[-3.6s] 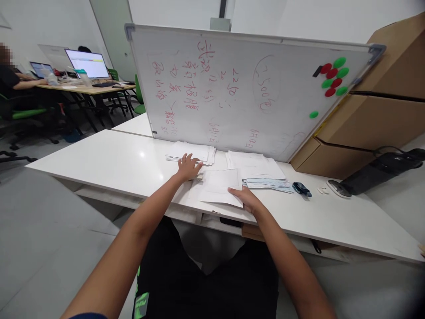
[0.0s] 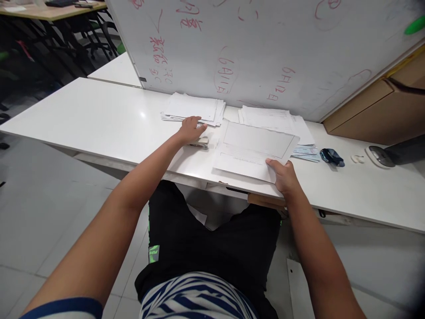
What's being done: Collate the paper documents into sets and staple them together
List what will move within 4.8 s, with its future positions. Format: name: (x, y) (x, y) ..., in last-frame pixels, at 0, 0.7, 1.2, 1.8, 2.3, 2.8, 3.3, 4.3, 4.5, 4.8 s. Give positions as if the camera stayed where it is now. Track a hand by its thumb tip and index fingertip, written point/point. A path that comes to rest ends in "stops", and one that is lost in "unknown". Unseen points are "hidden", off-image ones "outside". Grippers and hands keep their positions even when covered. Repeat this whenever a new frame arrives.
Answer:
white paper set: (254, 152) (253, 151) (254, 151) (254, 149) (220, 94) (193, 108) stops
paper set with printed form: hidden (264, 119) (264, 119) (264, 119) (264, 119) (264, 119) (261, 123) (264, 117) (260, 117) (253, 119)
beige stapler: (200, 142) (200, 142) (200, 142) (201, 142) (200, 146) (202, 146) (200, 142) (191, 140) stops
left hand: (206, 125)/(201, 118) (207, 128)/(201, 120) (207, 128)/(202, 120) (207, 127)/(203, 125) (207, 126)/(202, 138) (207, 126)/(203, 138) (201, 124)/(199, 135) (244, 133)/(247, 133) stops
right hand: (266, 159)/(268, 153) (265, 159)/(269, 155) (265, 159)/(267, 155) (267, 159)/(270, 154) (229, 102)/(233, 102) (230, 120)/(231, 111) (253, 133)/(252, 130) (267, 127)/(260, 128) (263, 127)/(257, 129) (259, 129)/(253, 129)

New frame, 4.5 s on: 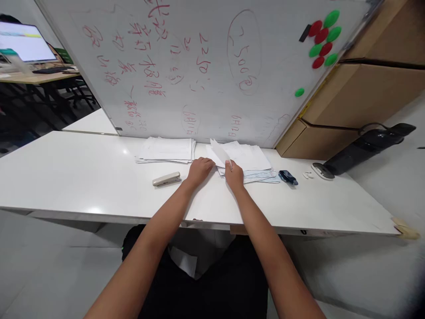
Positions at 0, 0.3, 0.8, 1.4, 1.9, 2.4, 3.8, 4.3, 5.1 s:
paper set with printed form: (222, 153) (217, 156) (215, 159) (218, 153) (194, 181) (203, 195) (208, 191) (208, 187) (207, 185)
beige stapler: (167, 179) (167, 179) (167, 179) (167, 179) (167, 179) (167, 179) (167, 179) (167, 179) (175, 184)
left hand: (212, 166)/(216, 166) (212, 167)/(214, 167) (211, 165)/(214, 163) (221, 167)/(225, 164) (188, 187)/(195, 182) (175, 192)/(184, 187) (191, 194)/(193, 191) (192, 193)/(194, 188) (171, 179)/(172, 182)
right hand: (227, 160)/(224, 161) (224, 162)/(221, 162) (220, 164)/(219, 160) (228, 166)/(223, 156) (198, 216)/(198, 189) (230, 188)/(235, 184) (220, 197)/(221, 188) (222, 191)/(222, 188) (218, 191)/(222, 187)

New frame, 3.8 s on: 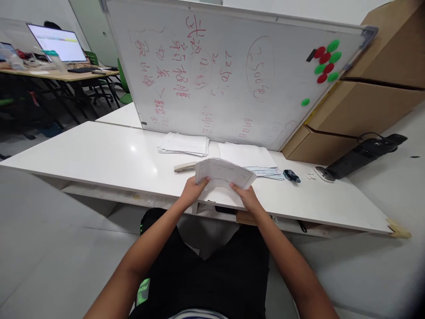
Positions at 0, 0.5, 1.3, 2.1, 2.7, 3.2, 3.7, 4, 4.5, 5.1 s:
paper set with printed form: (224, 175) (225, 172) (222, 174) (214, 173) (214, 174) (214, 173) (216, 174) (215, 173) (247, 174) (243, 177)
beige stapler: (185, 167) (185, 167) (192, 172) (194, 172) hidden hidden (196, 175) stops
left hand: (209, 178)/(209, 177) (210, 177)/(210, 175) (190, 167)/(189, 170) (203, 155)/(196, 147) unknown
right hand: (232, 184)/(232, 178) (234, 180)/(233, 179) (230, 180)/(232, 179) (221, 180)/(221, 176) (222, 180)/(223, 177) (225, 182)/(225, 177) (224, 182)/(225, 178) (223, 181)/(224, 178) (259, 187)/(265, 180) (256, 191)/(260, 181)

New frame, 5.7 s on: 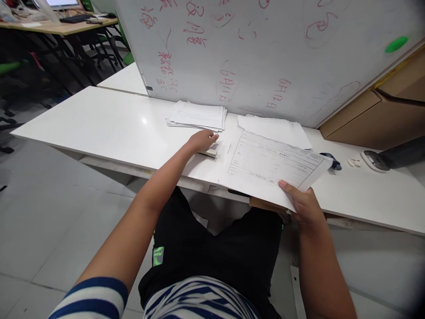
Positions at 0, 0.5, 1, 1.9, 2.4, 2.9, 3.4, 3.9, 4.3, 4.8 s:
paper set with printed form: (272, 167) (237, 110) (219, 112) (198, 114) stops
white paper set: hidden hidden hidden (273, 128) (266, 127) (262, 123) (258, 122) (255, 124) (259, 128) (256, 128)
beige stapler: (209, 152) (212, 154) (219, 157) (199, 147) stops
left hand: (218, 135)/(214, 142) (218, 134)/(214, 141) (214, 130)/(214, 137) (190, 111)/(200, 120) (264, 139)/(263, 141) (259, 140)/(257, 134) (260, 148)/(264, 143) (252, 138)/(254, 138) (249, 133)/(248, 135) (248, 131)/(248, 134)
right hand: (280, 178)/(286, 165) (243, 121)/(246, 115) unknown

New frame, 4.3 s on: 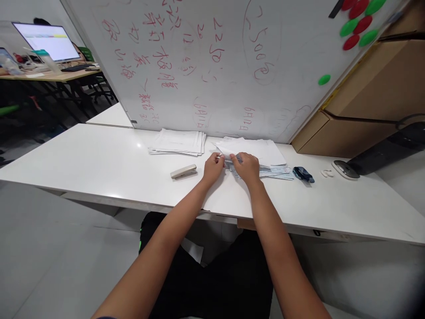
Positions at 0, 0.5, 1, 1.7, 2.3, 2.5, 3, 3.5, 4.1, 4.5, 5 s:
white paper set: (234, 151) (231, 151) (230, 150) (239, 159) (243, 161) (239, 158) (225, 170) (216, 183) (221, 178) (226, 178) (223, 182)
left hand: (223, 156)/(224, 158) (223, 155)/(224, 157) (227, 157)/(225, 163) (220, 153)/(219, 153) (219, 149)/(225, 157) (224, 156)/(221, 155) (201, 175)/(200, 167) (186, 180)/(190, 180) (185, 179)/(187, 180) (188, 179)/(188, 180) (194, 180)/(185, 183)
right hand: (232, 155)/(235, 159) (239, 156)/(236, 153) (247, 154)/(243, 153) (232, 160)/(228, 154) (225, 164)/(224, 165) (223, 161)/(224, 163) (250, 176)/(251, 167) (239, 187)/(238, 179) (266, 185)/(261, 184) (270, 179)/(265, 176) (258, 175)/(257, 169)

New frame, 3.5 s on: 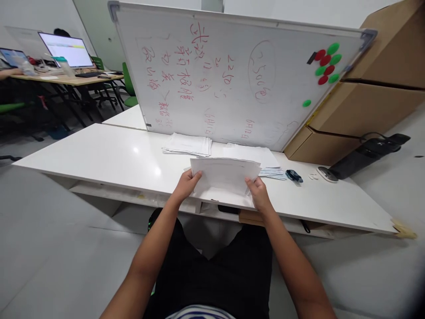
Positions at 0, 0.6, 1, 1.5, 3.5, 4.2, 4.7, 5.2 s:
white paper set: (224, 177) (229, 174) (233, 174) (231, 177) (251, 184) (251, 185) (250, 182) (246, 180)
loose white paper sheet: hidden hidden hidden hidden (236, 152) (249, 153) stops
left hand: (202, 172)/(203, 173) (202, 171)/(201, 173) (204, 171)/(202, 174) (209, 171)/(201, 175) (225, 144)/(222, 142) (237, 140)/(233, 139) (236, 171)/(233, 176) (228, 166)/(226, 172)
right hand: (245, 179)/(243, 174) (267, 177)/(262, 178) (269, 173)/(265, 173) (260, 171)/(258, 167) (280, 177)/(274, 182) (279, 177)/(273, 181) (276, 178)/(274, 180) (273, 179)/(271, 182)

